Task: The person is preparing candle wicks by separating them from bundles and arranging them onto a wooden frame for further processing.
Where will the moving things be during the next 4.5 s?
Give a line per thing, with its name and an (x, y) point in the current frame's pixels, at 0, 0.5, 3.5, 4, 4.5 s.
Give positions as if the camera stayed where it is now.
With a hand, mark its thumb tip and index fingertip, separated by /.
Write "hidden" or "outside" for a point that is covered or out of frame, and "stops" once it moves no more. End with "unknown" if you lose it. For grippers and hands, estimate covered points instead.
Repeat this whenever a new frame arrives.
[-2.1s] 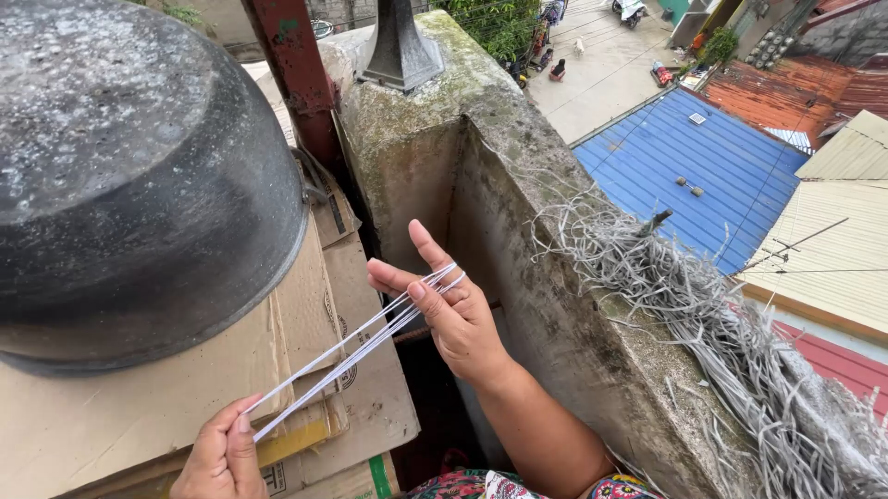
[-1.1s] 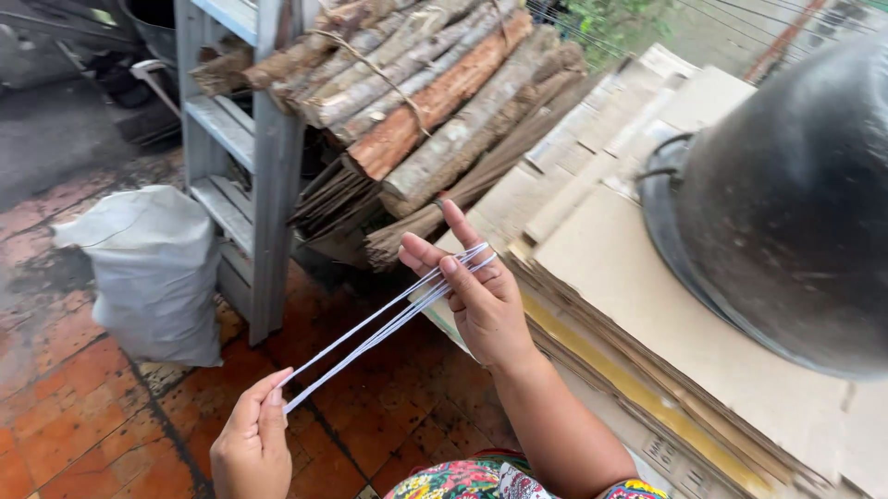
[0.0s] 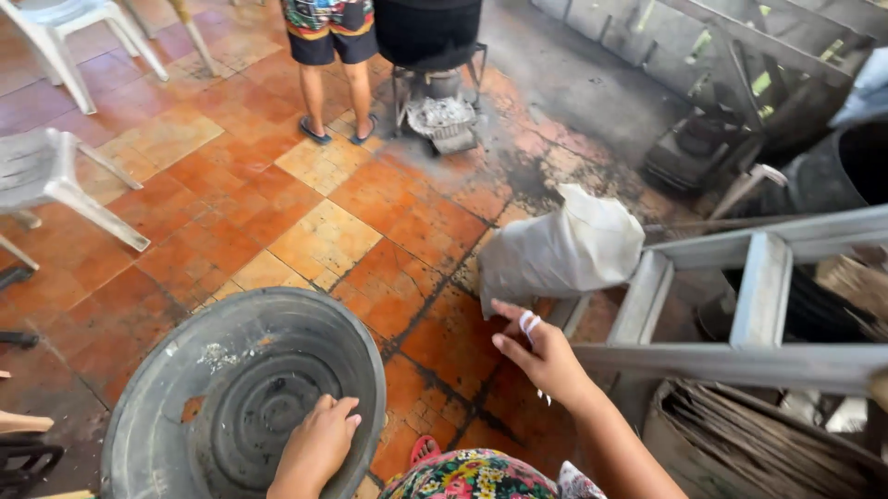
looped white wick strands: (531, 330) (527, 235) hidden hidden hidden
left hand: (356, 423)/(357, 412) (368, 306)/(367, 306) unknown
right hand: (500, 344)/(497, 306) (502, 232)/(503, 219) unknown

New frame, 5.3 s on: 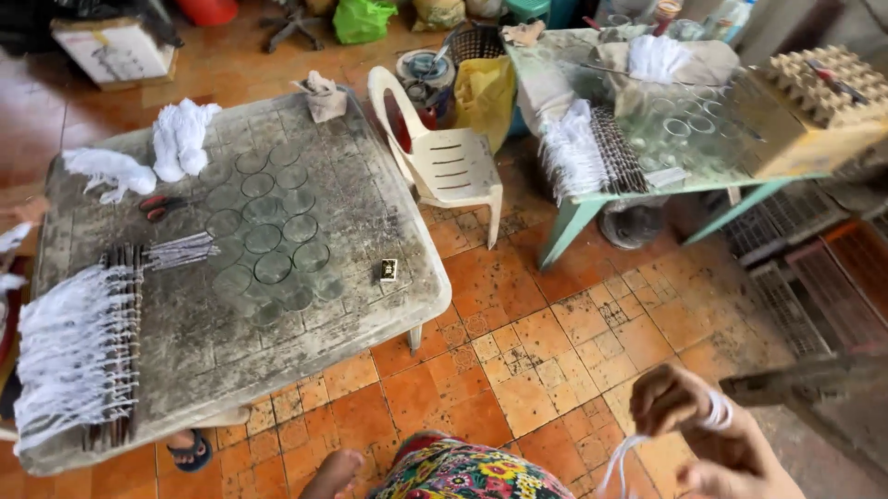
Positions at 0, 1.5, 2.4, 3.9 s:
looped white wick strands: (680, 420) (589, 143) (554, 83) (646, 127)
left hand: (366, 458)/(362, 471) (446, 150)/(441, 153) (385, 123)/(380, 133) (498, 149)/(499, 141)
right hand: (669, 475)/(648, 450) (571, 150)/(565, 140) (535, 86)/(532, 87) (650, 115)/(648, 119)

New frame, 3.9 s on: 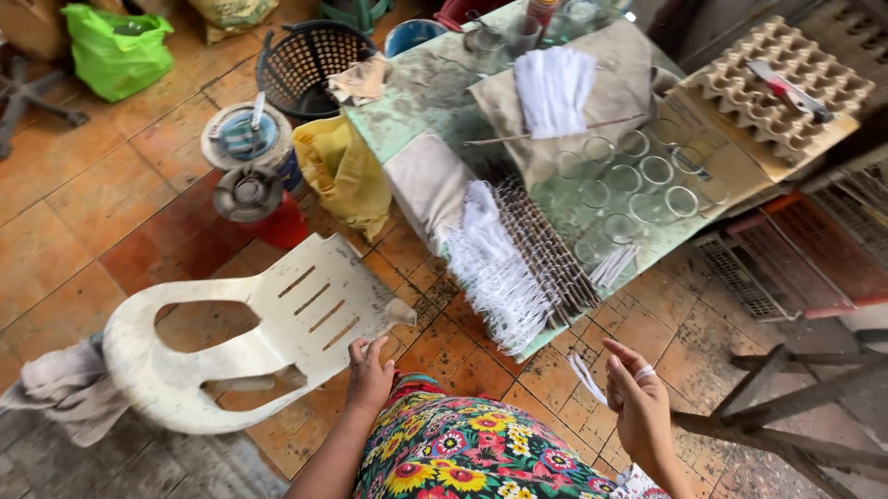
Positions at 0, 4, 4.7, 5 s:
looped white wick strands: (610, 377) (461, 236) (430, 225) (433, 227)
left hand: (390, 361)/(386, 340) (338, 170)/(334, 178) (435, 173)/(446, 159) (437, 172)/(450, 156)
right hand: (612, 360)/(606, 342) (446, 222)/(476, 211) (415, 214)/(442, 210) (415, 213)/(445, 212)

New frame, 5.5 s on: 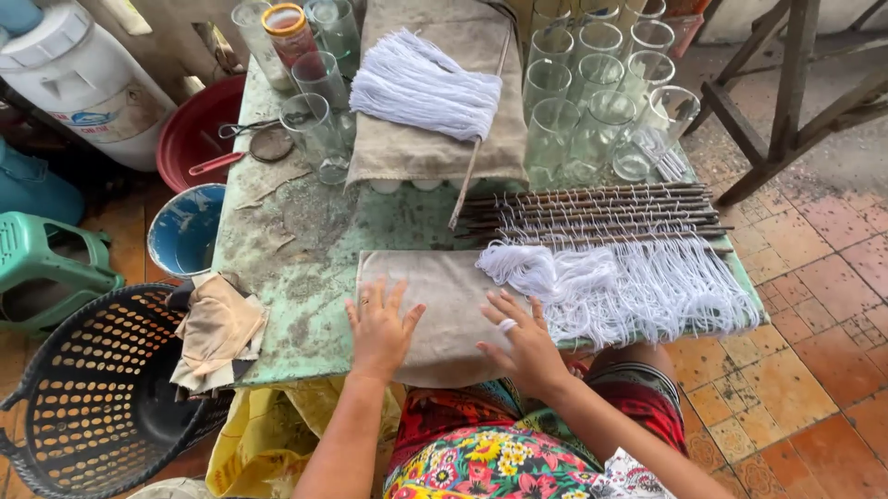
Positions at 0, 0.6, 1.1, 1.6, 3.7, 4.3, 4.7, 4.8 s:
looped white wick strands: (506, 326) (531, 336) (530, 340) (565, 326) (743, 370) (550, 375) (551, 353) (555, 352)
small folded bundle of white wicks: (530, 269) (532, 272) (461, 253) (256, 225) (247, 163) (367, 252) stops
left hand: (426, 308)/(403, 284) (501, 278)/(487, 268) (439, 254)/(435, 238) (208, 228)/(199, 218) (230, 153)/(221, 146) (540, 353)/(546, 343) (414, 311)/(411, 320) (394, 308)/(393, 311)
right hand: (479, 344)/(481, 305) (506, 349)/(502, 336) (502, 347)/(500, 339) (550, 307)/(546, 300) (779, 345)/(757, 333) (549, 343)/(540, 350) (567, 324)/(559, 324) (570, 325)/(563, 325)

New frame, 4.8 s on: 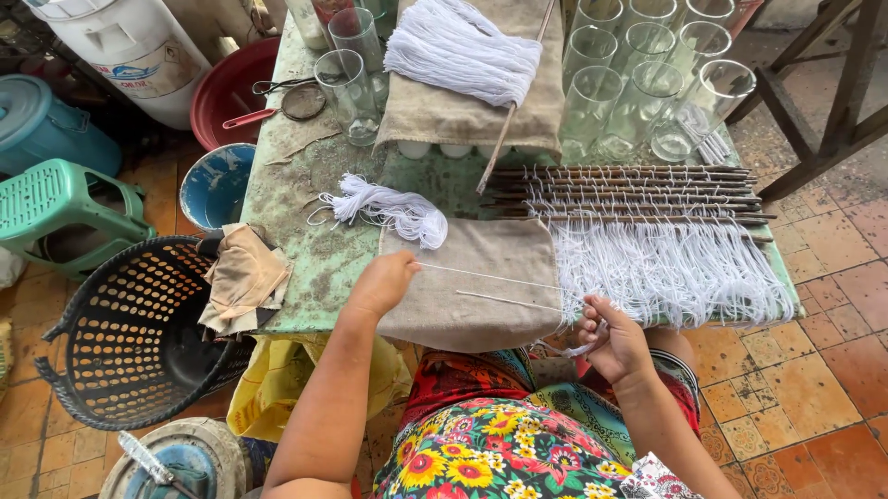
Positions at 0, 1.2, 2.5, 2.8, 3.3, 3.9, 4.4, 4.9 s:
looped white wick strands: (576, 322) (584, 323) (543, 320) (555, 351) (546, 338) (520, 350) stops
left hand: (417, 266)/(416, 270) (439, 272)/(434, 275) (509, 329)/(527, 308) (508, 363)/(516, 334) (496, 344)/(496, 330) (487, 330)/(484, 315) (495, 349)/(493, 338) (489, 332)/(485, 325)
right hand: (593, 297)/(586, 296) (607, 302)/(600, 301) (508, 323)/(506, 314) (510, 339)/(515, 340) (527, 308)/(523, 315) (508, 306)/(509, 308) (514, 314)/(512, 314) (498, 333)/(498, 320)

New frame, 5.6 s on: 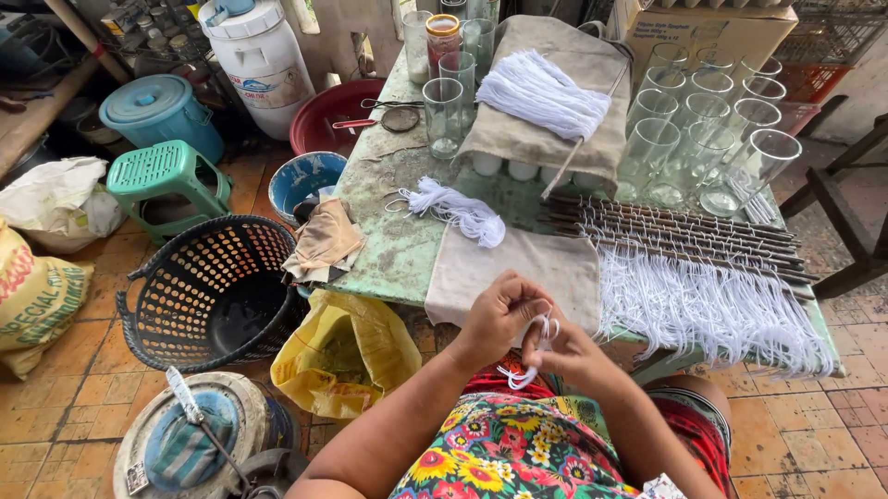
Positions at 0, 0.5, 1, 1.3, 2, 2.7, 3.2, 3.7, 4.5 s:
looped white wick strands: (534, 347) (613, 313) (671, 300) (615, 306) (606, 307) (543, 289) (540, 298) (627, 315) (661, 326)
single white wick strand: hidden hidden hidden hidden hidden (485, 249) (508, 283) (561, 281) (561, 293)
left hand: (548, 301)/(551, 300) (528, 289)/(528, 297) (499, 226)/(499, 231) (495, 212)/(496, 221) (512, 229)/(514, 232) (535, 291)/(534, 288) (514, 276)/(513, 271) (516, 275)/(509, 284) (497, 273)/(494, 270)
right hand: (547, 331)/(534, 339) (727, 280)/(706, 250) (642, 293)/(655, 256) (588, 298)/(585, 268) (576, 299)/(573, 271) (508, 297)/(522, 262) (509, 298)/(509, 292) (614, 296)/(610, 298) (654, 300)/(650, 300)

